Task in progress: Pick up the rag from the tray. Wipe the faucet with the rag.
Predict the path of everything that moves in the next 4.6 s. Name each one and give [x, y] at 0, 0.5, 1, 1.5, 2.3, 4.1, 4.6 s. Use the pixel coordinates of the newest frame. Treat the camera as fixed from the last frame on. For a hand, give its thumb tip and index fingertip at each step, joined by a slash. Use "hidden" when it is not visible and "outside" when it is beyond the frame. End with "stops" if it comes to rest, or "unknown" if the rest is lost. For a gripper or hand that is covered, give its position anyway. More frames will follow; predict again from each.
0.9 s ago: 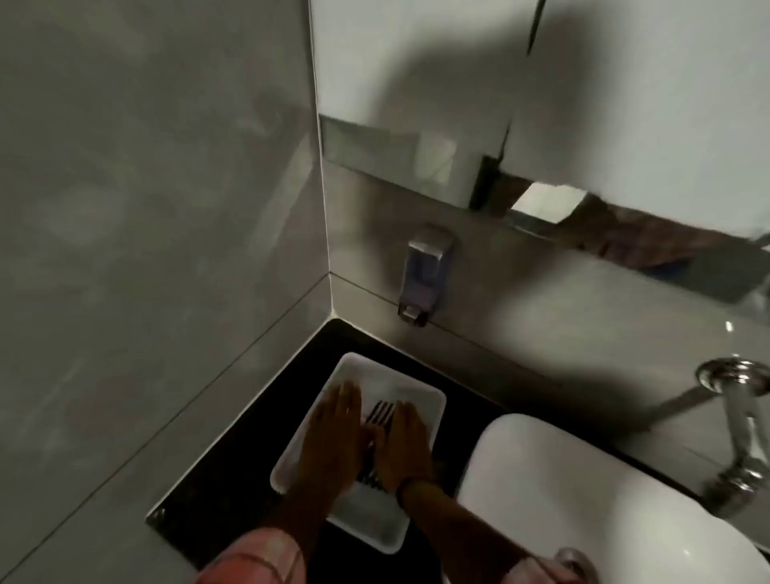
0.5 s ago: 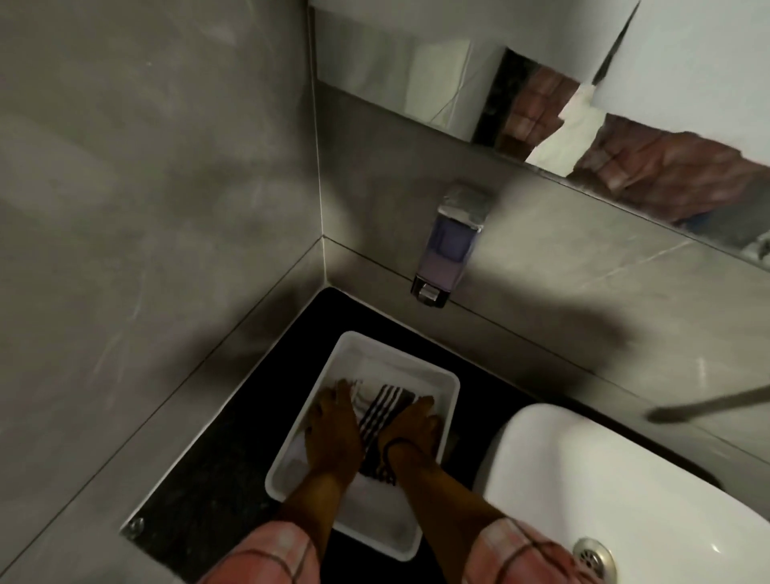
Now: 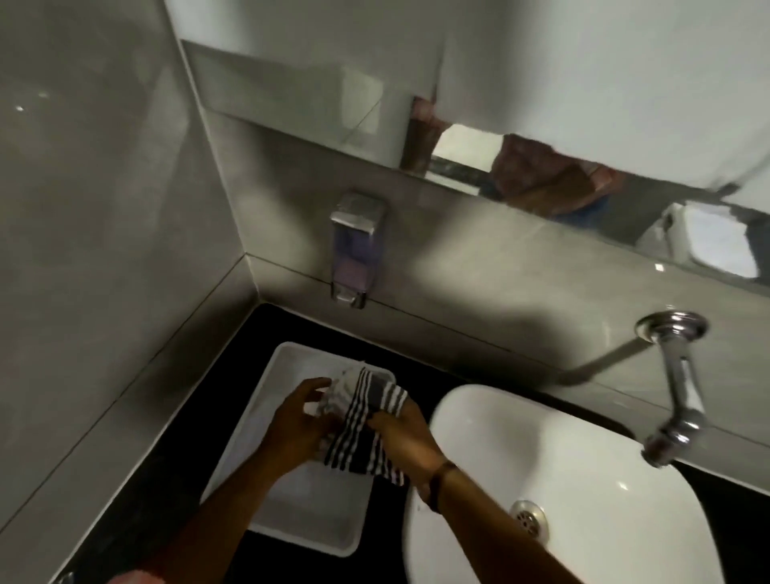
navy and white checked rag: [363, 421] outside [696, 342] [698, 339] [694, 337] [702, 359] [651, 365]
left hand: [338, 419]/[333, 385] [470, 477]/[437, 421] [464, 471]/[443, 420] [475, 463]/[438, 430] [470, 463]/[440, 424] [488, 468]/[468, 409] [476, 463]/[440, 422]
right hand: [369, 412]/[357, 384] outside [649, 362]/[676, 321] [650, 360]/[688, 331] [637, 382]/[644, 330] [650, 385]/[665, 344] [662, 344]/[660, 362]

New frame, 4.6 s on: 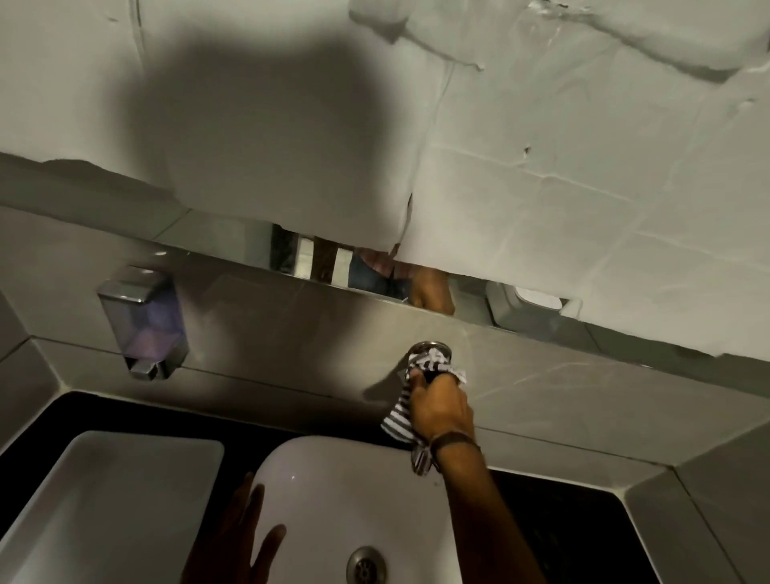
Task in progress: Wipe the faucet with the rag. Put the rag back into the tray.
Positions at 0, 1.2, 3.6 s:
navy and white checked rag: [419, 388] [431, 409] [113, 545]
left hand: [283, 516]/[261, 483] [283, 517]/[261, 494] [75, 534]/[96, 496]
right hand: [419, 369]/[427, 384] [432, 395]/[432, 412] [145, 527]/[157, 521]

